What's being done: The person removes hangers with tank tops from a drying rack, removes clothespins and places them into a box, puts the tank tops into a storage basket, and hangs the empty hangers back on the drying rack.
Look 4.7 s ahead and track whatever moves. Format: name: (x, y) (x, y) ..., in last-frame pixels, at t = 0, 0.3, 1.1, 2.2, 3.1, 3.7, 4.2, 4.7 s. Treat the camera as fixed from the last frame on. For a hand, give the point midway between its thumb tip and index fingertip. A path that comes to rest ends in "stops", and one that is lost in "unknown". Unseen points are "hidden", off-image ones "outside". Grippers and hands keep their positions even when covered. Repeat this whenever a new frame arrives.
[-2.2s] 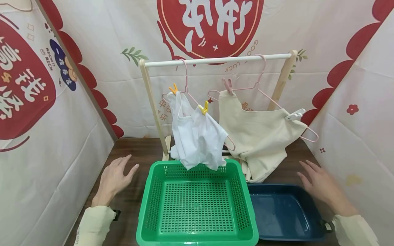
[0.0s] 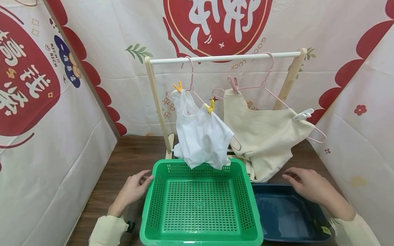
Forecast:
right hand: (290, 177) (286, 176) (273, 169) (257, 145) (243, 128) (229, 120) (222, 122) (223, 125)

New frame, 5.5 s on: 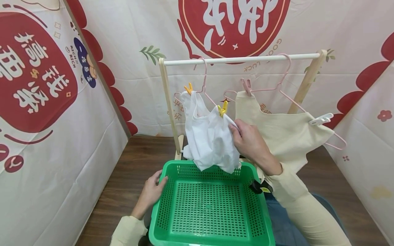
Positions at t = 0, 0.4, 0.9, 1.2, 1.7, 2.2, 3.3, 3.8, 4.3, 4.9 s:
white tank top: (211, 140) (210, 137) (210, 134) (211, 133) (213, 132) (216, 133) (223, 133) (227, 133) (233, 135) (235, 135)
pink wire hanger: (204, 92) (206, 89) (207, 84) (207, 83) (209, 81) (211, 81) (220, 80) (224, 80) (232, 80) (235, 79)
right hand: (237, 129) (239, 128) (240, 125) (240, 124) (244, 124) (249, 126) (262, 126) (268, 129) (275, 131) (280, 133)

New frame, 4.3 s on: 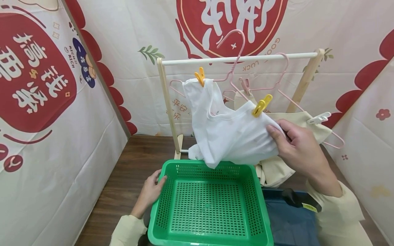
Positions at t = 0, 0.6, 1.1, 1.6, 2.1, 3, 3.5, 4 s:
white tank top: (231, 134) (233, 135) (232, 134) (231, 135) (227, 137) (215, 149) (212, 156) (214, 159)
pink wire hanger: (230, 79) (233, 78) (234, 77) (234, 77) (231, 77) (222, 86) (220, 90) (226, 86)
right hand: (273, 130) (277, 132) (280, 134) (282, 136) (283, 138) (285, 152) (290, 155) (300, 157)

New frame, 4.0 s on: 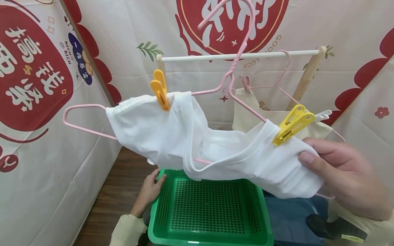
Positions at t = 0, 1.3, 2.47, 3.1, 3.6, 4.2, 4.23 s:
white tank top: (215, 159) (228, 155) (235, 152) (235, 152) (234, 155) (234, 159) (234, 159)
pink wire hanger: (227, 84) (239, 86) (250, 88) (251, 90) (251, 98) (249, 107) (249, 107)
left hand: (172, 172) (168, 168) (189, 172) (187, 169) (185, 156) (188, 139) (188, 138)
right hand: (303, 156) (296, 144) (298, 139) (295, 139) (294, 143) (288, 149) (288, 149)

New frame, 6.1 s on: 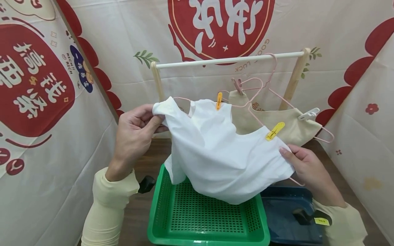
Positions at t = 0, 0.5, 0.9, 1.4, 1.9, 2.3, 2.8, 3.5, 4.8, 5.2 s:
white tank top: (223, 154) (220, 158) (216, 162) (215, 168) (212, 177) (216, 179) (219, 182) (216, 186) (215, 194) (213, 195)
pink wire hanger: (249, 106) (248, 109) (246, 112) (245, 114) (242, 118) (243, 121) (241, 126) (235, 133) (224, 142) (221, 144)
left hand: (172, 112) (168, 114) (161, 112) (154, 110) (152, 110) (170, 119) (176, 135) (170, 153) (170, 179) (170, 186)
right hand: (282, 150) (282, 154) (282, 157) (283, 161) (282, 165) (280, 165) (278, 168) (273, 173) (263, 177) (259, 178)

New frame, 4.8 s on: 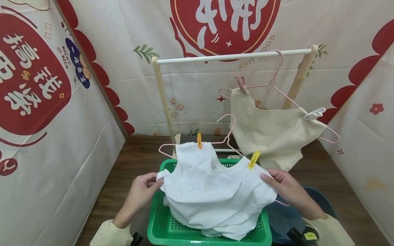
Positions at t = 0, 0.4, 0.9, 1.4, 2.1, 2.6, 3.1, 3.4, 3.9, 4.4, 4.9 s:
pink wire hanger: (227, 141) (223, 144) (220, 147) (216, 150) (212, 149) stops
left hand: (171, 179) (171, 186) (170, 188) (170, 190) (170, 189) (170, 187) (180, 167) (185, 159) (191, 148) (193, 146) (195, 149)
right hand: (266, 177) (262, 179) (259, 181) (254, 184) (251, 178) stops

